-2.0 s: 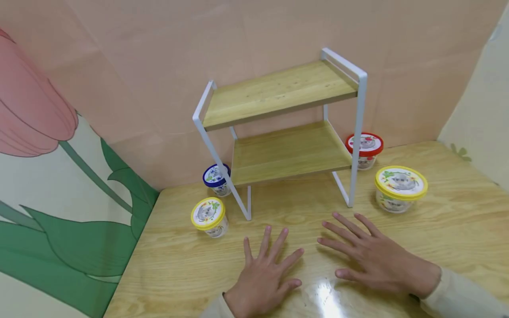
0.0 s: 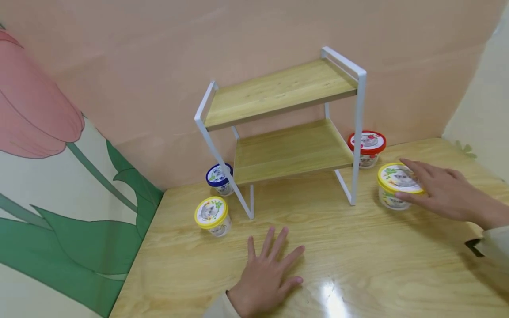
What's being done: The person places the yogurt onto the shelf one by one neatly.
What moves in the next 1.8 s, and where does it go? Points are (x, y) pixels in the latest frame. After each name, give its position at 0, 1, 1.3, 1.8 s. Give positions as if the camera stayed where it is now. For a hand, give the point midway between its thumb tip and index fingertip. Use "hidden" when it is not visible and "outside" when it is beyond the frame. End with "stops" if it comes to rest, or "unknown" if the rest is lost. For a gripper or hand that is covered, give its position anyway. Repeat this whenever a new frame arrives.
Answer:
left hand: (313, 263) (238, 178) (240, 166) (241, 169)

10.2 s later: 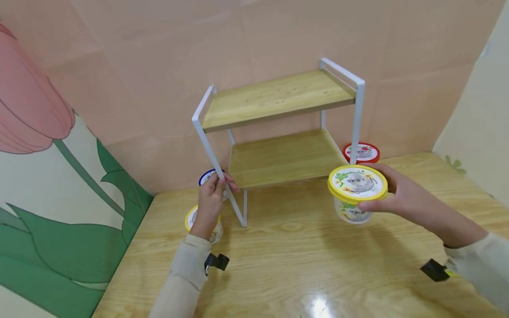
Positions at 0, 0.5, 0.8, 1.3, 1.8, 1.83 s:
yogurt cup with yellow lid: (356, 193) (361, 188) (361, 186) (363, 180) (367, 172) (367, 171)
right hand: (370, 187) (375, 181) (375, 180) (376, 171) (381, 165) (381, 165)

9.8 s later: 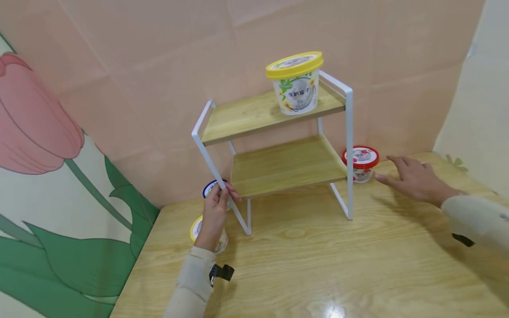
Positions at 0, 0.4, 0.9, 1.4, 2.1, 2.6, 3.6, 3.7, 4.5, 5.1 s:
yogurt cup with red lid: (360, 163) (360, 163) (360, 163) (360, 163) (357, 164) (363, 168) (374, 186) (375, 188) (379, 201) (385, 212)
left hand: (241, 188) (235, 179) (236, 183) stops
right hand: (393, 166) (387, 159) (375, 152) (371, 154) (369, 155) (374, 162) (386, 183) (387, 183) (392, 195) (400, 205)

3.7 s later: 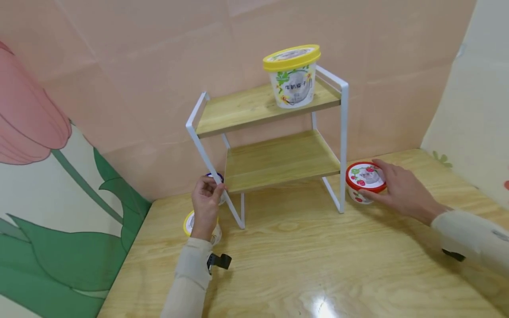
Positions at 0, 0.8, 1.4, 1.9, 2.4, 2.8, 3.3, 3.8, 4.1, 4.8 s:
yogurt cup with red lid: (366, 182) (370, 195) (376, 205) (376, 206) (376, 206) (372, 210) (363, 214) (349, 218) (342, 218) (334, 220)
right hand: (377, 178) (382, 189) (389, 198) (393, 201) (390, 203) (385, 207) (377, 211) (363, 216) (354, 216) (347, 216)

